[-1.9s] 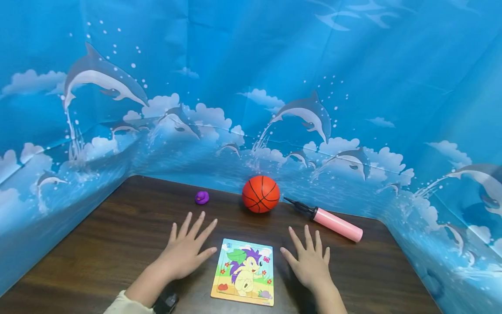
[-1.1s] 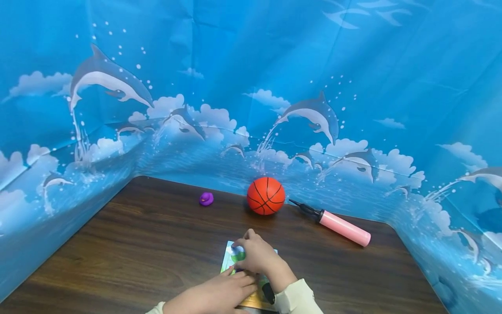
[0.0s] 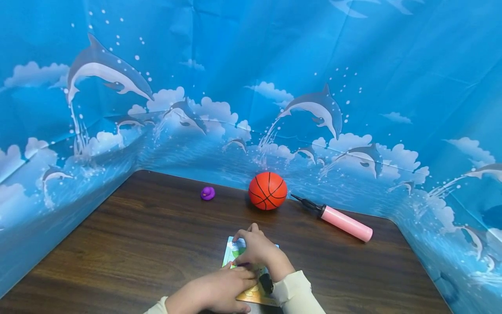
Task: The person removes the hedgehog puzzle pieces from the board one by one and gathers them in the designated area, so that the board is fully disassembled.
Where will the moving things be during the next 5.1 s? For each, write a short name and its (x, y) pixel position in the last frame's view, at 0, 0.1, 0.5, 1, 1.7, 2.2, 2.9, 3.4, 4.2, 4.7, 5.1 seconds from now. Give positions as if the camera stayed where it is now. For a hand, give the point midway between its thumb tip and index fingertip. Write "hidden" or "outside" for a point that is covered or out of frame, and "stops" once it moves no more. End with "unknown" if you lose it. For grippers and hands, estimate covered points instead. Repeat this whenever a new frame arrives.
blue puzzle corner piece with green leaf: (236, 248) (236, 248) (237, 245) (269, 238) (301, 246) stops
puzzle piece with leaf and purple spikes: (253, 250) (253, 250) (253, 250) (253, 250) (253, 250) (254, 249) (252, 248) (261, 244) (329, 251) stops
right hand: (228, 255) (228, 254) (227, 250) (264, 231) (296, 234) (243, 255) (241, 254) (253, 234) (318, 242) (281, 244) (257, 260)

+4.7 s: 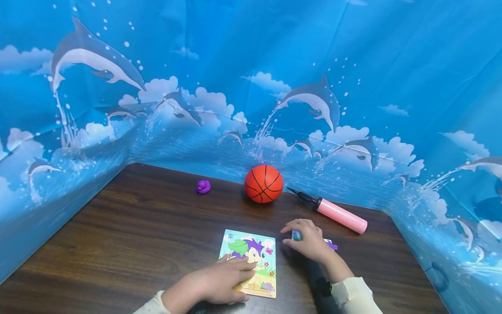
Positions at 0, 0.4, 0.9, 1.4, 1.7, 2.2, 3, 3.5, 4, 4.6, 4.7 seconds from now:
puzzle corner piece with pink butterfly: (267, 248) (267, 248) (267, 247) (266, 245) (295, 235) (355, 252) stops
right hand: (277, 238) (254, 254) (254, 254) (259, 239) (290, 224) (346, 241) (269, 253) (221, 258) (219, 255) (222, 244) (226, 241)

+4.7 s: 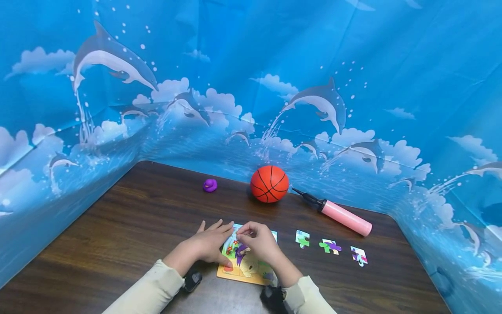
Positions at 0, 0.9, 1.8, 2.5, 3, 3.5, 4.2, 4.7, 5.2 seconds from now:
puzzle piece with red flower and purple spikes: (238, 247) (300, 260) hidden hidden hidden (302, 260) stops
cream puzzle piece with hedgehog body: (251, 256) (251, 256) (251, 252) (251, 252) (251, 250) (255, 248) (253, 250) (286, 244) (329, 265)
right hand: (232, 238) (292, 251) (246, 250) (246, 250) (247, 247) (250, 242) (249, 242) (285, 235) (327, 256)

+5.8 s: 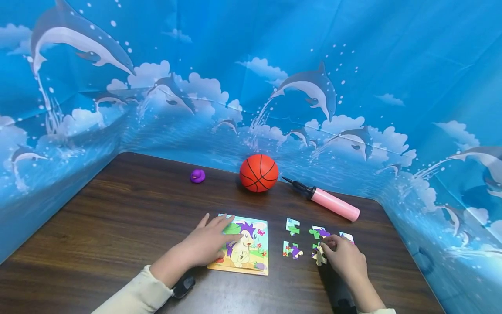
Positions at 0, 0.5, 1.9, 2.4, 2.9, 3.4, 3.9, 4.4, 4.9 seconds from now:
puzzle piece with hedgehog paw and red flower: (259, 247) (261, 244) (318, 247) (354, 264) (350, 263) stops
yellow puzzle corner piece with red apple: (220, 261) (220, 261) (220, 261) (220, 261) (220, 261) (220, 261) (220, 257) (222, 249) (221, 250)
left hand: (228, 246) (243, 282) (240, 271) (217, 243) (218, 244) (220, 244) (219, 246) stops
right hand: (316, 243) (251, 242) (310, 237) (348, 254) (336, 244) (233, 245) (222, 254) (220, 253) (222, 240)

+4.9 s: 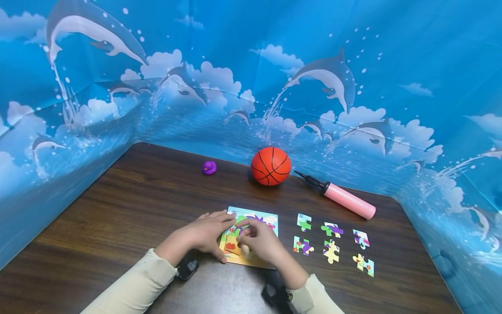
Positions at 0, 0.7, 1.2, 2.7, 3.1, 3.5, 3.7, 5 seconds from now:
yellow puzzle corner piece with red apple: (231, 243) (302, 269) (299, 269) hidden hidden hidden (298, 272) (298, 272)
yellow puzzle piece with hedgehog feet: (248, 254) (248, 254) (248, 254) (248, 251) (248, 251) (249, 249) (250, 246) (332, 280)
right hand: (231, 234) (297, 258) (294, 251) (243, 251) (243, 250) (241, 243) (245, 239) (327, 264)

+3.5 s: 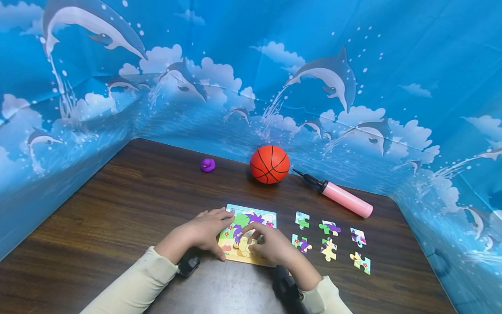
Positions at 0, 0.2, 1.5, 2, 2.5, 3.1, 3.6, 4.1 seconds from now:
yellow puzzle piece with hedgehog feet: (248, 247) (249, 244) (330, 278) hidden hidden (335, 280) stops
yellow puzzle corner piece with purple fruit: (267, 254) (267, 254) (267, 254) (267, 254) (267, 253) (268, 250) (322, 264) hidden
right hand: (240, 241) (244, 237) (325, 262) (270, 249) (256, 247) (260, 240) (310, 248) unknown

